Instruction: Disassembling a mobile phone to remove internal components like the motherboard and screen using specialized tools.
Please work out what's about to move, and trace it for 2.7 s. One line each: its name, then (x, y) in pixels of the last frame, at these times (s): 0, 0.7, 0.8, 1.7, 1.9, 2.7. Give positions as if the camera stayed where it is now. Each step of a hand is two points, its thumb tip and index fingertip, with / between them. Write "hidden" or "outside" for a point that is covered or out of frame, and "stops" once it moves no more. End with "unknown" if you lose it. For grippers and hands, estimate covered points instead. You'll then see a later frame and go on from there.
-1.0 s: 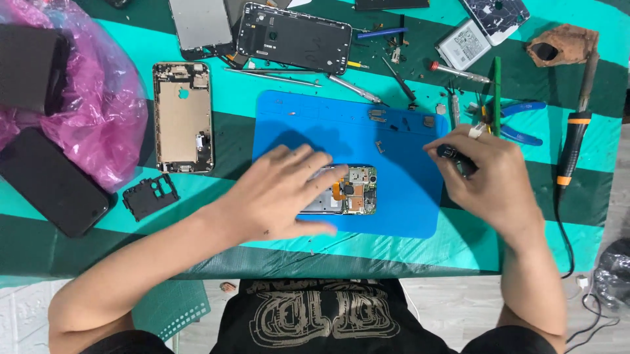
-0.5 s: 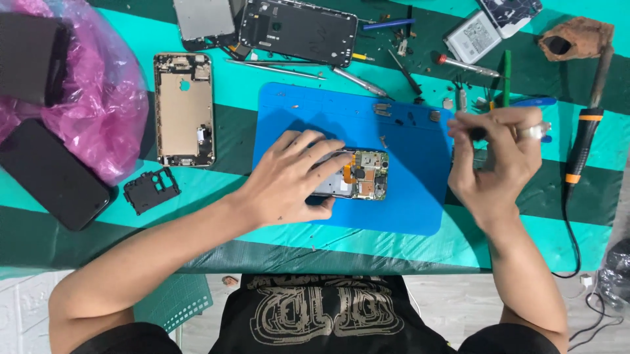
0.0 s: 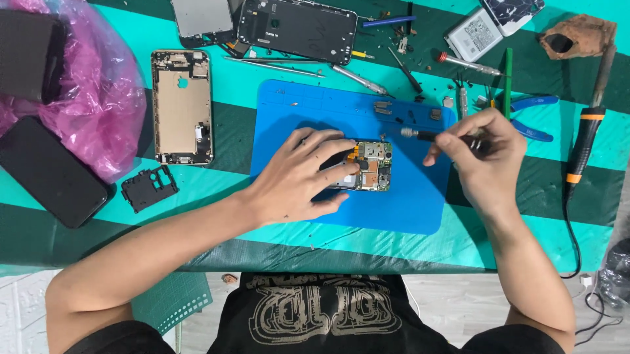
black precision screwdriver: (443, 138) (495, 116) (494, 110) (467, 113) (439, 154) (441, 169)
opened phone with exposed motherboard: (337, 164) (340, 168) (340, 168) (314, 165) stops
small black phone component: (419, 97) (419, 97) (419, 97) (419, 124) (390, 165) (393, 178)
left hand: (347, 190)/(355, 169) (359, 195)/(364, 157) (358, 199)/(367, 157) (329, 195)/(348, 149) (366, 177)/(385, 154) (388, 184)/(390, 175)
right hand: (438, 136)/(455, 141) (483, 111)/(470, 156) (477, 110)/(465, 140) (423, 122)/(429, 122) (401, 157)/(404, 155) (397, 182)/(398, 181)

